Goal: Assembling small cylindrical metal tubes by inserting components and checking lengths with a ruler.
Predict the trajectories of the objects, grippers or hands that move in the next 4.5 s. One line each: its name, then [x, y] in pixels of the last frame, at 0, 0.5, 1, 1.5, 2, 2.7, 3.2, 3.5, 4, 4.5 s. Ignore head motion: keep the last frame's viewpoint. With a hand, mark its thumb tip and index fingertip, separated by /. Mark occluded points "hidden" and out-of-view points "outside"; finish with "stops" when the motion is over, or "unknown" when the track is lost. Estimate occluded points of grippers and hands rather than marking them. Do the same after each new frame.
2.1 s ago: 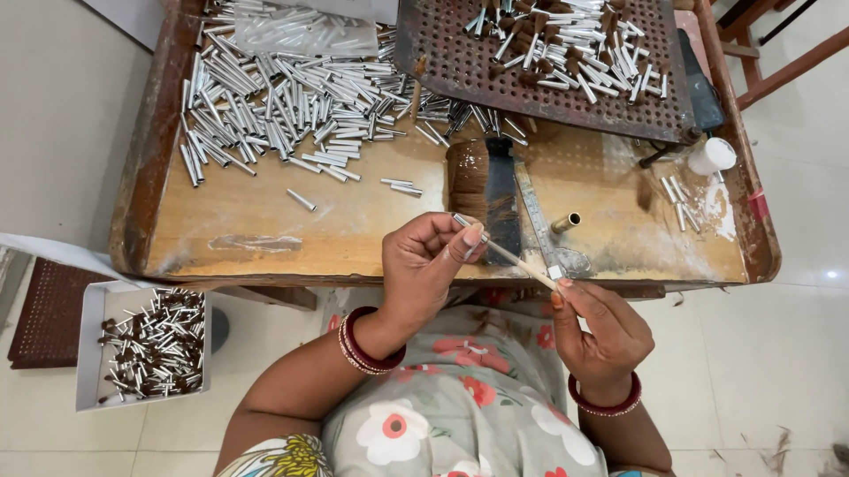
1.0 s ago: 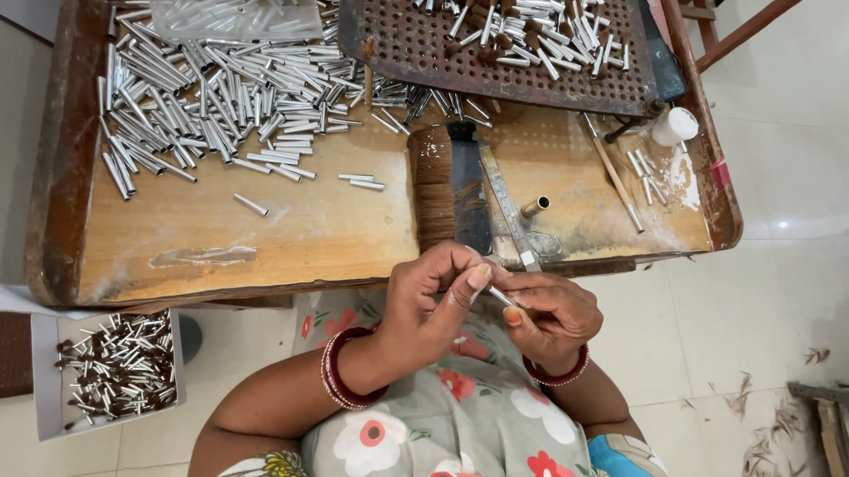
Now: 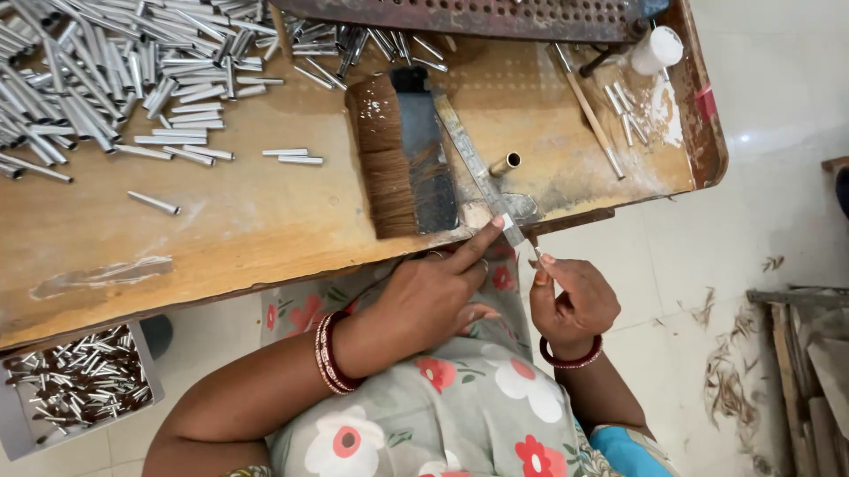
small silver tube with bristles: [539, 260] [524, 256] [489, 243] hidden hidden hidden hidden hidden hidden hidden
tuft of brown bristles: hidden hidden hidden hidden hidden [414, 206] [456, 233] [472, 241] [502, 240] [543, 144]
left hand: [492, 316]/[478, 275] [484, 305]/[484, 273] [478, 256]/[473, 239] [413, 238]/[373, 143] [339, 225]/[291, 176] [399, 224]/[392, 212] [449, 237]/[436, 246] [461, 251]/[453, 258] [485, 240]/[483, 244] [518, 161]/[535, 90]
right hand: [547, 264]/[548, 257] [534, 269]/[531, 258] [478, 267]/[481, 262] [481, 127]/[497, 108] [412, 244]/[414, 232] [422, 206]/[435, 200] [470, 241]/[489, 234] [481, 250]/[489, 237] [486, 257]/[494, 222] [552, 143]/[550, 142]

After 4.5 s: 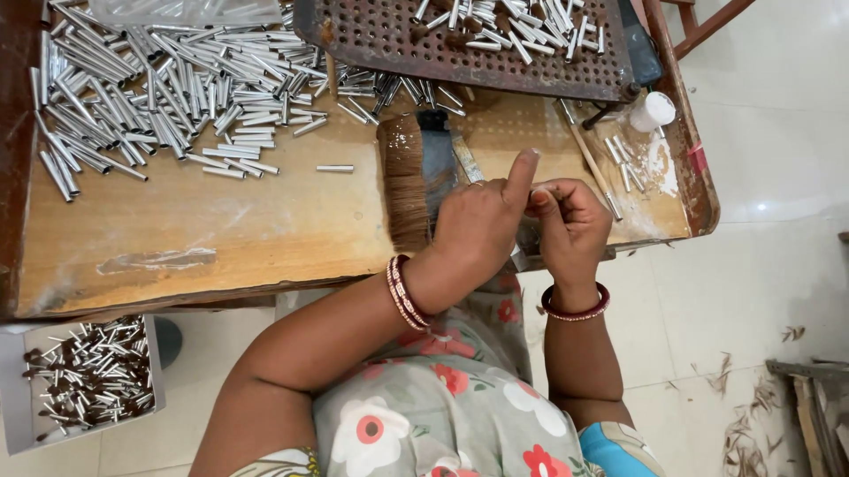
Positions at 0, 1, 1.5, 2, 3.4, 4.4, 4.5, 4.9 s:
small silver tube: [334, 168] [334, 168] [334, 168] [334, 168] [334, 168] [473, 270] [474, 272] [466, 279]
tuft of brown bristles: [535, 193] hidden hidden [525, 191] [520, 254] [499, 266] [500, 267] [488, 277]
left hand: [513, 207]/[527, 150] [436, 221]/[423, 213] [400, 203]/[387, 198] [405, 207]/[390, 202] [430, 201]/[425, 191] [455, 272]/[463, 255] [452, 275]/[463, 257] [453, 281]/[460, 265]
right hand: [542, 193]/[541, 192] [503, 217]/[516, 204] [509, 204]/[523, 197] [521, 191]/[531, 182] [530, 253]/[533, 247] [517, 268]/[507, 256] [511, 265]/[505, 256] [482, 272]/[495, 258]

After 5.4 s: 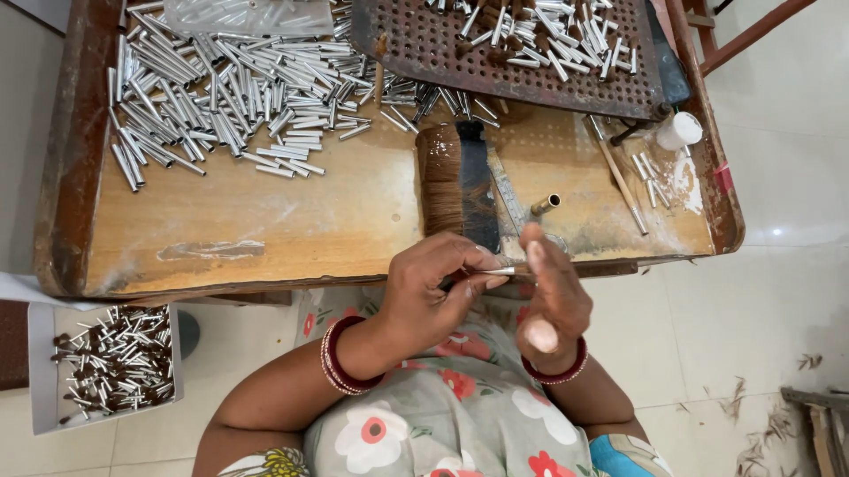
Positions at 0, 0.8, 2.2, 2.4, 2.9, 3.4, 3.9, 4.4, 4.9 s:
wooden rod with metal tip: [618, 175] [608, 154] [621, 183] stops
small silver tube: [497, 272] [460, 232] [505, 270] [516, 282] [510, 295] [523, 304] [546, 295] [547, 243] hidden
tuft of brown bristles: [523, 270] hidden hidden hidden hidden hidden [538, 285] [533, 234] hidden
left hand: [487, 278]/[491, 262] [457, 237]/[457, 232] [503, 276]/[506, 265] [498, 283]/[502, 271] [486, 271]/[489, 276] [517, 305]/[515, 301] [509, 341]/[499, 320] [502, 302]/[490, 292] [427, 264]/[440, 177]
right hand: [552, 332]/[554, 248] [608, 168]/[624, 158] [514, 289]/[520, 261] [509, 295]/[516, 275] [509, 309]/[520, 294] [515, 323]/[533, 313] [556, 310]/[554, 299] [560, 257]/[563, 246] [519, 210]/[530, 190]

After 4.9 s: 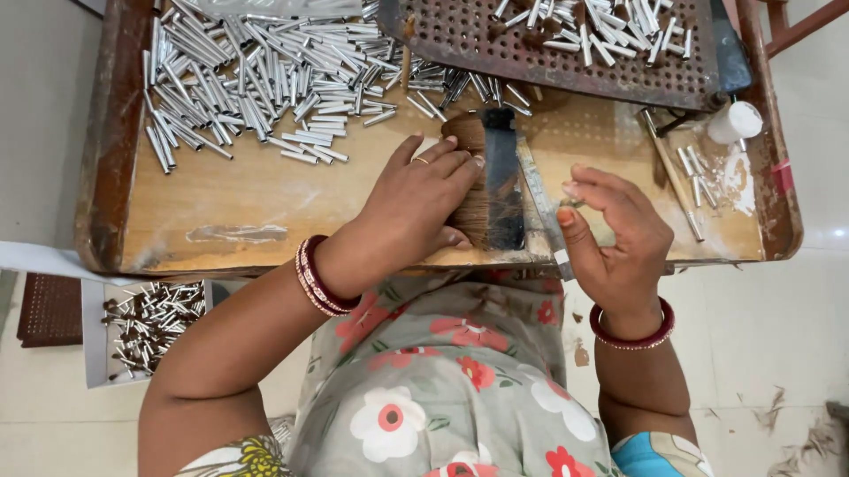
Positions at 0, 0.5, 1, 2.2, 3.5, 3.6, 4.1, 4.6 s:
tuft of brown bristles: hidden hidden hidden hidden [475, 232] [499, 231] [532, 243] [606, 199]
left hand: [455, 251]/[476, 159] [476, 251]/[480, 172] [468, 218]/[450, 165] [437, 193]/[420, 159] [470, 244]/[463, 228] [463, 246]/[460, 231] [522, 244]/[512, 249] [587, 215]/[609, 132]
right hand: [562, 205]/[576, 183] [577, 298]/[580, 294] [722, 193]/[735, 178] [495, 237]/[507, 221] [484, 228]/[494, 225] [503, 222]/[510, 218] [523, 248]/[538, 241] [622, 188]/[621, 186]

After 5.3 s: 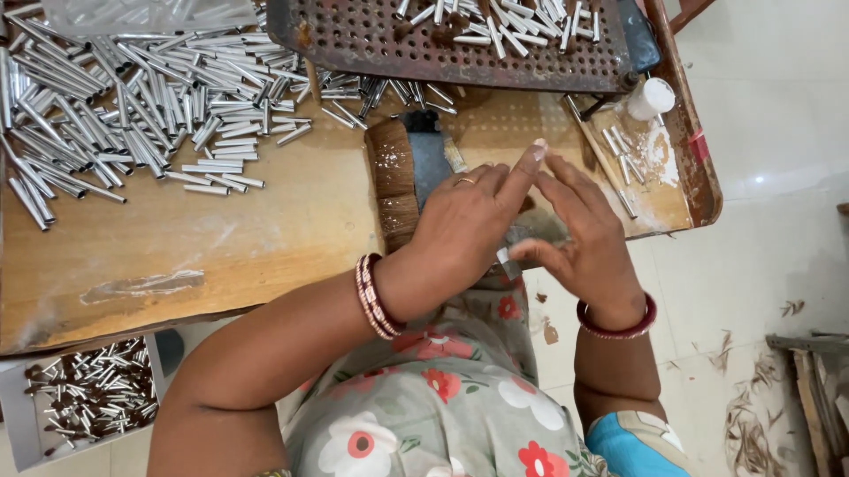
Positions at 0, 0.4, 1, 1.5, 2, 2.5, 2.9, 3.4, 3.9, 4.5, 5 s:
tuft of brown bristles: [525, 204] hidden hidden hidden [515, 194] [499, 261] [485, 269] [515, 250] [492, 262] [486, 278] [488, 274]
left hand: [506, 219]/[533, 139] [440, 225]/[431, 194] [354, 217]/[344, 215] [358, 222]/[348, 222] [377, 231]/[367, 224] [483, 259]/[481, 263] [471, 265]/[468, 273] [287, 133]/[284, 122] [446, 272]/[452, 252] [435, 282]/[452, 266] [450, 280]/[452, 271]
right hand: [514, 234]/[532, 183] [500, 232]/[533, 178] [498, 210]/[515, 200] [496, 210]/[514, 201] [517, 189]/[524, 190] [522, 258]/[517, 251] [478, 268]/[491, 254] [523, 256]/[529, 237] [516, 261]/[506, 251] [490, 277]/[497, 268] [503, 298]/[509, 258]

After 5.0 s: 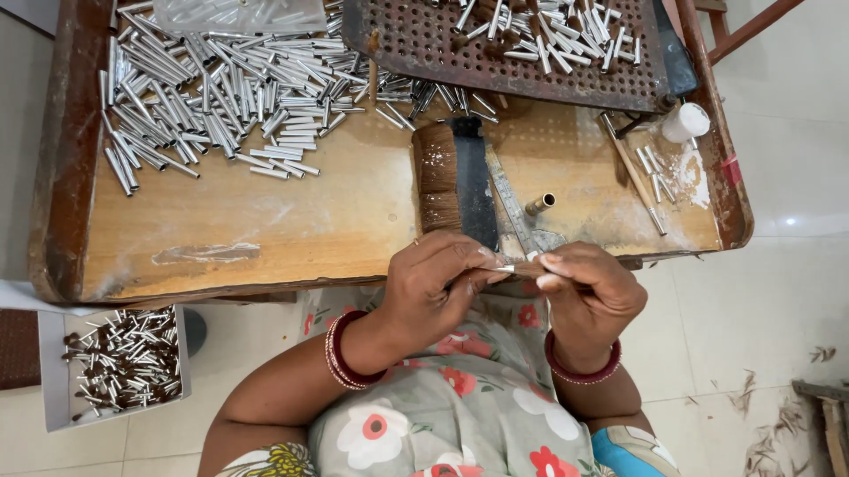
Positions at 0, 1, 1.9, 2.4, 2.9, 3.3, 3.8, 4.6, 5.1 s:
wooden rod with metal tip: [634, 174] [626, 156] [488, 259] [596, 183] stops
small silver tube: [500, 269] [445, 240] [438, 224] [494, 280] [490, 289] [500, 289] [565, 284] [539, 310] hidden
tuft of brown bristles: [527, 269] hidden hidden hidden hidden hidden [558, 267] [538, 296] hidden
left hand: [490, 271]/[495, 260] [451, 250]/[444, 242] [443, 233]/[444, 231] [497, 289]/[490, 273] [470, 266]/[473, 268] [498, 297]/[492, 287] [516, 338]/[507, 313] [528, 317]/[533, 305] [436, 238]/[424, 206]
right hand: [539, 293]/[546, 258] [633, 163]/[643, 158] [511, 269]/[517, 259] [497, 297]/[499, 277] [498, 308]/[506, 290] [501, 299]/[512, 292] [564, 293]/[577, 287] [536, 320]/[564, 318] [521, 173]/[532, 171]

